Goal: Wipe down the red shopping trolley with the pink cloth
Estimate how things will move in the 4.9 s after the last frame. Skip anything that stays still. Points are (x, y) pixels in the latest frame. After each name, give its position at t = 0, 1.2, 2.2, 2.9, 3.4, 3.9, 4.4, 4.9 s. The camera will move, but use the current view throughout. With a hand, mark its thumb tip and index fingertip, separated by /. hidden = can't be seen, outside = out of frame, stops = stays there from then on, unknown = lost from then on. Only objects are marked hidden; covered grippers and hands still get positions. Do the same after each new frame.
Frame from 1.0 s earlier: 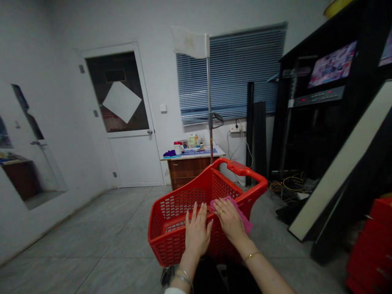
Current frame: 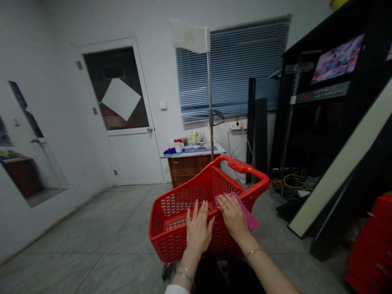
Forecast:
pink cloth: (239, 208) (231, 193) (227, 196) (266, 197) (258, 194) (248, 181) (245, 182) (225, 195)
left hand: (210, 219)/(208, 203) (209, 219)/(208, 203) (208, 218)/(206, 203) (209, 218)/(207, 203) (209, 218)/(207, 203) (209, 218)/(207, 203) (207, 218)/(205, 203) (184, 204)/(184, 197)
right hand: (222, 205)/(218, 198) (231, 198)/(227, 191) (228, 201)/(223, 194) (244, 190)/(242, 184) (245, 189)/(242, 183) (247, 185)/(243, 180) (244, 186)/(240, 183) (227, 197)/(224, 197)

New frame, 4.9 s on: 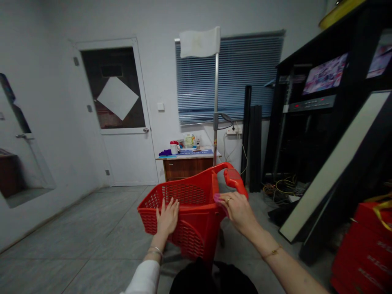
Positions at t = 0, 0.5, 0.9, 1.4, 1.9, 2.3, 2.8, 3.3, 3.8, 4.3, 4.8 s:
red shopping trolley: (195, 210) (191, 202) (190, 204) (195, 209) (201, 210) (205, 210) (201, 209) stops
pink cloth: (219, 198) (216, 182) (206, 186) (199, 189) (205, 198) (208, 197) (208, 196) (209, 195) (211, 194) (216, 193) (215, 193)
left hand: (177, 207)/(178, 200) (217, 208)/(214, 192) (203, 205)/(202, 195) (173, 207)/(181, 200) (178, 201)/(180, 192) (181, 200)/(184, 191) (179, 201)/(183, 190) (182, 203)/(186, 191) stops
right hand: (220, 201)/(217, 200) (217, 183)/(213, 179) (209, 189)/(205, 185) (199, 194)/(197, 189) (195, 202)/(193, 191) (210, 204)/(206, 191) (207, 202)/(204, 191) (210, 200)/(207, 189) (213, 200)/(210, 189) (216, 199)/(214, 189) (215, 198)/(213, 188)

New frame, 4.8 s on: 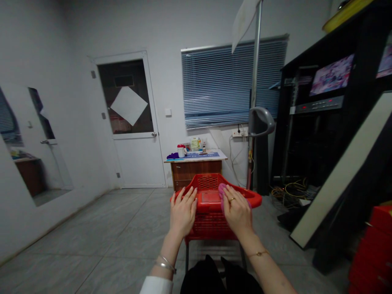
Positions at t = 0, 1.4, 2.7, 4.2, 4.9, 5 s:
pink cloth: (223, 192) (222, 192) (212, 195) (215, 185) (235, 194) (223, 189)
left hand: (194, 201)/(197, 189) (194, 200)/(197, 190) (193, 201)/(196, 190) (201, 191)/(202, 183) (203, 189)/(205, 181) (203, 190)/(204, 181)
right hand: (223, 197)/(221, 188) (224, 198)/(220, 189) (203, 202)/(200, 192) (217, 191)/(214, 183) (222, 189)/(220, 182) (212, 190)/(210, 183)

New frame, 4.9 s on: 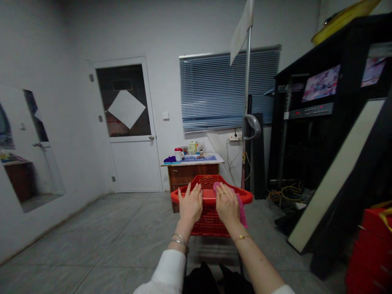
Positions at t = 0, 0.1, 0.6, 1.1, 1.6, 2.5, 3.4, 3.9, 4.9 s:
pink cloth: (232, 198) (220, 193) (218, 191) (221, 192) (219, 192) (223, 191) (232, 194) (227, 193) (227, 192)
right hand: (219, 192)/(217, 186) (209, 194)/(207, 187) (210, 195)/(208, 187) (211, 194)/(208, 186) (210, 195)/(208, 186) (215, 193)/(213, 183) (222, 189)/(221, 183) (216, 191)/(215, 184) (217, 188)/(215, 182)

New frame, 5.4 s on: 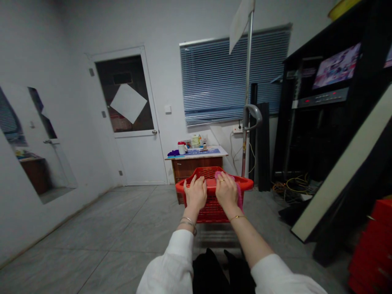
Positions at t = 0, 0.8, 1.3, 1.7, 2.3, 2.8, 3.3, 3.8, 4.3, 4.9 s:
pink cloth: (229, 183) (233, 185) (234, 186) (229, 181) (236, 194) (236, 192) (235, 192) (234, 192) (231, 189) (228, 184)
right hand: (220, 179)/(219, 174) (231, 180)/(228, 176) (224, 183)/(224, 179) (229, 184)/(226, 179) (218, 186)/(218, 180) (217, 187)/(215, 180) (218, 190)/(214, 182) (218, 191)/(214, 181) (221, 190)/(217, 180) (227, 187)/(223, 179)

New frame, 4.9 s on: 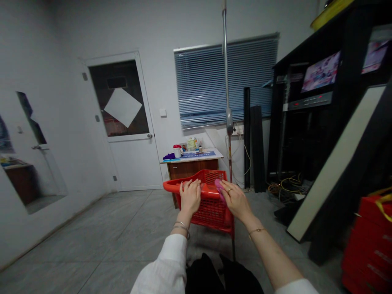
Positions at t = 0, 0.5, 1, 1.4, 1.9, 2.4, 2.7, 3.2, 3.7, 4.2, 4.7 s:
right hand: (220, 190)/(216, 182) (221, 190)/(218, 181) (221, 187)/(219, 181) (227, 184)/(223, 180) (224, 185)/(220, 181) (223, 185)/(221, 180) (213, 188)/(211, 182) (219, 187)/(215, 181) (218, 186)/(216, 182) (222, 187)/(219, 180) (223, 185)/(219, 180)

